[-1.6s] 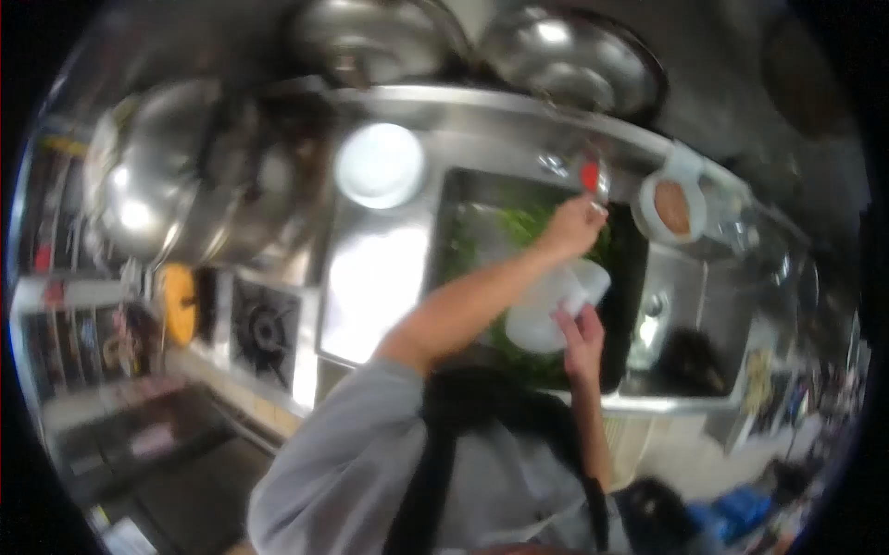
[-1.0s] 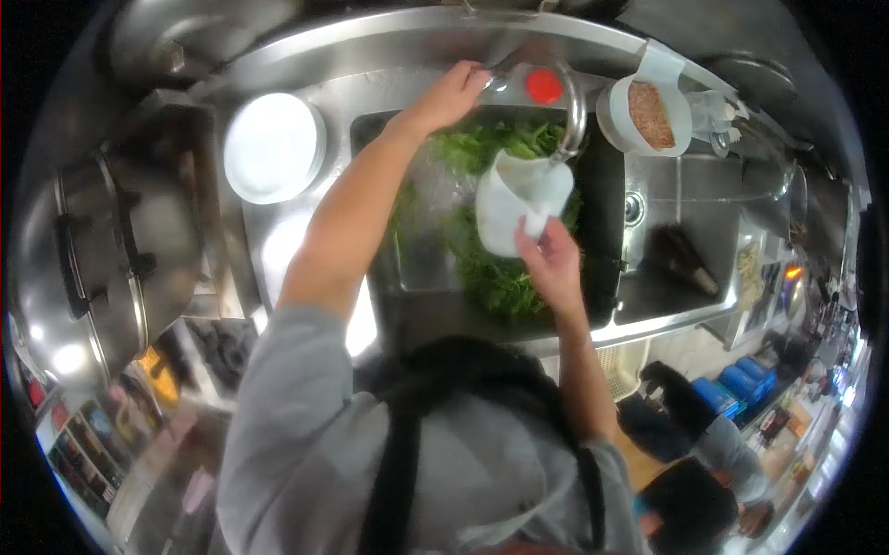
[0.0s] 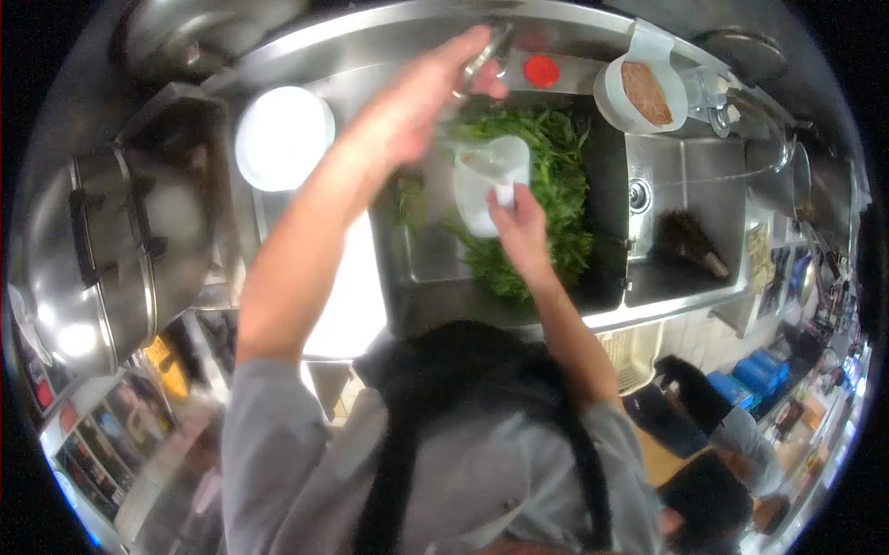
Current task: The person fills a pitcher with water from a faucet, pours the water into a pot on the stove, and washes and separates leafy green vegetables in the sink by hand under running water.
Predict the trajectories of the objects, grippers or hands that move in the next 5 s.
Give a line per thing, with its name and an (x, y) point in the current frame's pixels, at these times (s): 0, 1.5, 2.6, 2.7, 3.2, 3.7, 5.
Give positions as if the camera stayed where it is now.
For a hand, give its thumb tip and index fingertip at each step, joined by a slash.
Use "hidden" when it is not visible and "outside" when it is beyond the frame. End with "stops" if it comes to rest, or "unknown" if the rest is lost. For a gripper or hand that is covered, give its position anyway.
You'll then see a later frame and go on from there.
translucent white plastic pitcher: (490, 183) (467, 181) stops
steel steamer with domed lid and towel: (108, 257) (108, 257) (108, 257) (108, 257) (114, 251) (119, 273) (114, 307)
curved chrome swivel faucet: (486, 58) (519, 54) stops
left hand: (481, 30)/(505, 69) (316, 410)/(306, 396) (88, 400)/(86, 394) (73, 376)/(72, 369) unknown
right hand: (491, 199)/(493, 189) (475, 232)/(476, 220) (237, 251)/(234, 220) (170, 273)/(167, 242) (93, 286)/(102, 272) (92, 270)/(95, 254) (389, 280)/(391, 279)

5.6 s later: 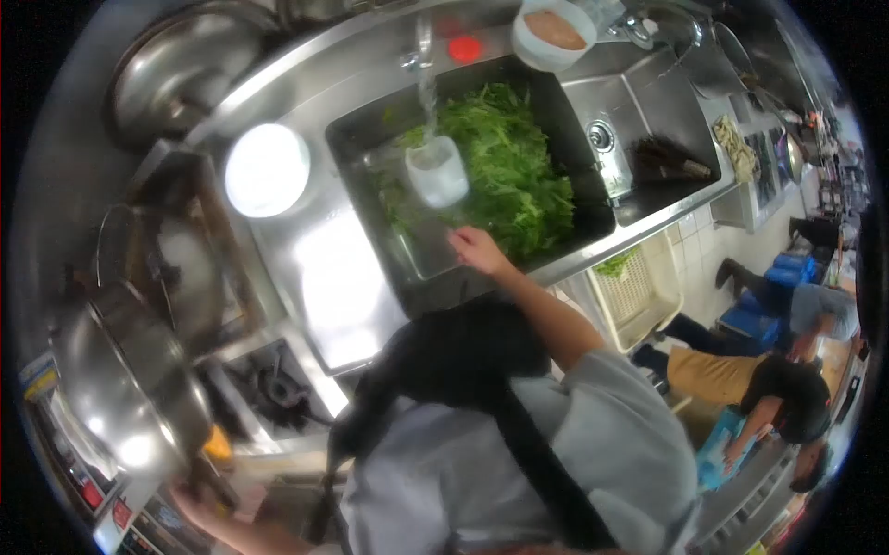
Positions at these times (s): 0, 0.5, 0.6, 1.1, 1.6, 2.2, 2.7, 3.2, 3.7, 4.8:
right hand: (451, 238)/(451, 240) (469, 238)/(471, 239) (466, 250)/(469, 252) (443, 279)/(441, 280) (439, 272)/(443, 270) (439, 270)/(442, 267) (439, 270)/(441, 268) (439, 270)/(442, 268) (438, 271)/(442, 267) (341, 167)/(350, 165)

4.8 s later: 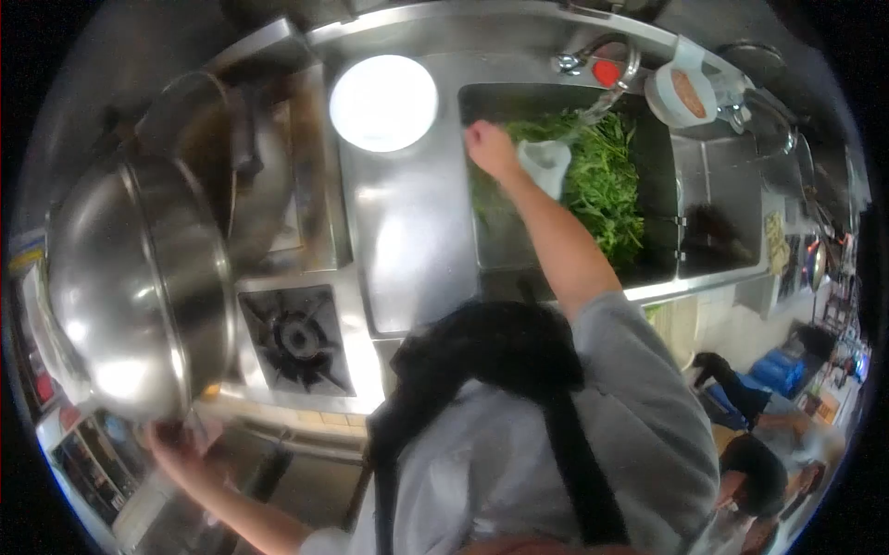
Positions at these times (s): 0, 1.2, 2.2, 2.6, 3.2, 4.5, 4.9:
right hand: (467, 132)/(473, 133) (539, 242)/(546, 249) (543, 187)/(550, 181) stops

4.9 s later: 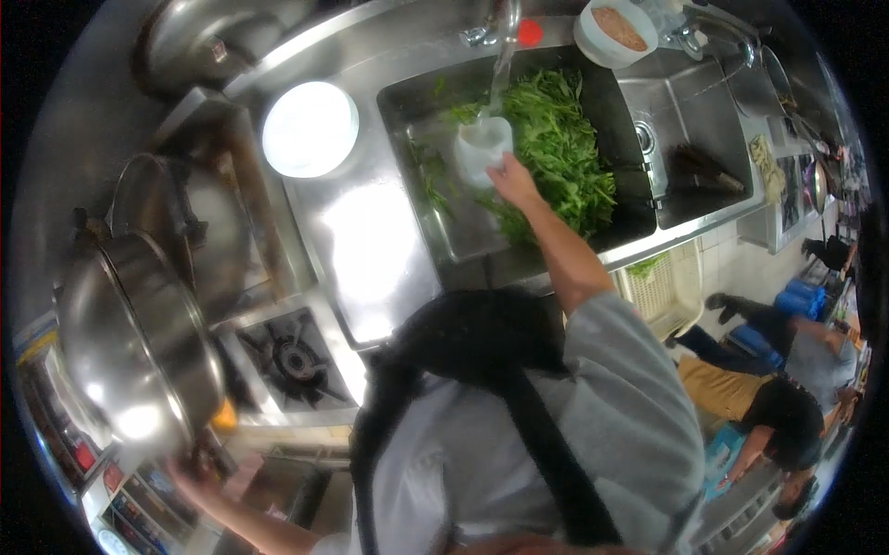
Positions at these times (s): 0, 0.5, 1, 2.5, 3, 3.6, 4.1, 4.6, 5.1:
translucent white plastic pitcher: (482, 151) (483, 151) (480, 149) (108, 230) (102, 246) (107, 244) (92, 256) (150, 186) (478, 139)
steel steamer with domed lid and towel: (136, 344) (138, 348) (135, 348) (149, 350) (153, 350) (160, 343) (159, 347) (153, 350) (151, 352)
left hand: (168, 454)/(177, 454) (168, 455)/(177, 454) (169, 454)/(178, 451) (170, 466)/(171, 463) (173, 469)/(172, 462) (176, 472)/(176, 467) (178, 472)/(178, 468) (173, 469)/(173, 464) (173, 465)/(176, 461)
right hand: (488, 169)/(501, 161) (490, 169)/(502, 162) (484, 165)/(497, 164) (79, 224)/(80, 193) (85, 253)/(81, 227) (102, 251)/(94, 234) (90, 277)/(97, 256) (129, 193)/(124, 169) (459, 106)/(482, 109)

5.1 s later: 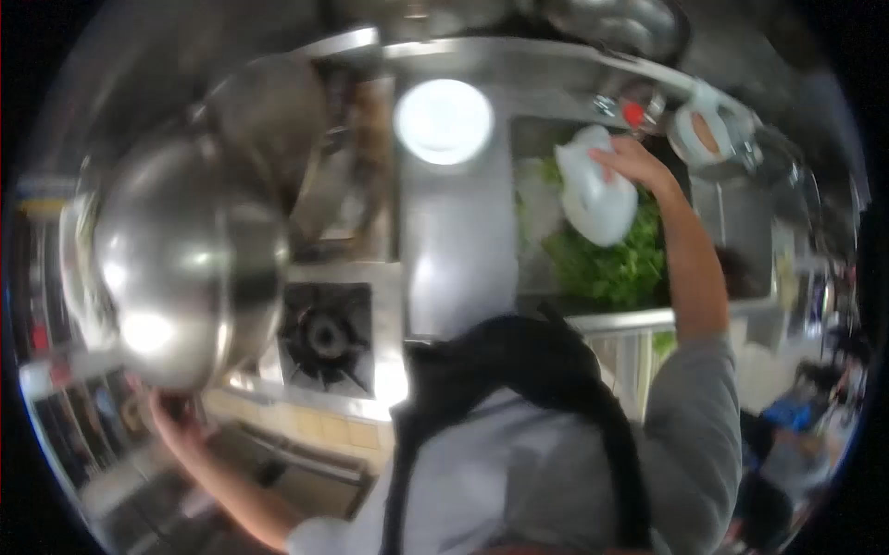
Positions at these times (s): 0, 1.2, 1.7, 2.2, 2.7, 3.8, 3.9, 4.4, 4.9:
translucent white plastic pitcher: (596, 186) (575, 200) (577, 202) (572, 207) stops
steel steamer with domed lid and towel: (186, 258) (170, 268) (166, 259) (164, 258) (163, 255) (164, 258) (163, 259) (183, 257) (185, 256)
right hand: (593, 155)/(603, 164) (573, 211)/(577, 211) (576, 213)/(582, 213) (573, 221)/(578, 218) (573, 225)/(579, 220) (571, 225)/(577, 220) (572, 225)/(578, 223) (571, 222)/(575, 217) (572, 222)/(574, 216)

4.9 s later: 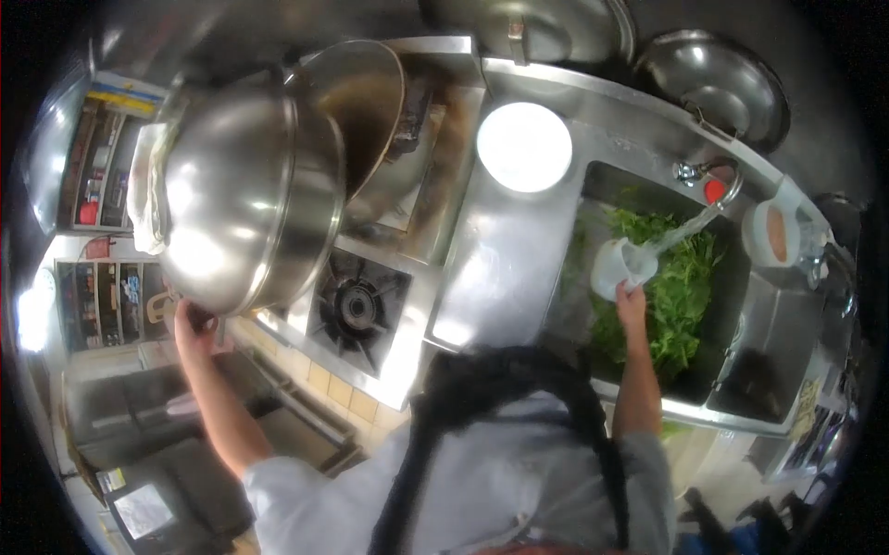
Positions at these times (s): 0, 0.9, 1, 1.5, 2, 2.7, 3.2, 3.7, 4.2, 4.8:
translucent white plastic pitcher: (622, 269) (621, 268) (621, 268) (623, 269) (625, 270) (623, 276) (618, 276) (619, 276) (616, 275) (571, 263)
right hand: (621, 282)/(625, 277) (620, 282)/(624, 277) (620, 283)/(625, 278) (619, 283)/(624, 278) (620, 282)/(625, 280) (613, 287)/(615, 292) (611, 290)/(611, 289) (611, 289)/(611, 289) (614, 285)/(615, 285) (589, 273)/(596, 244)

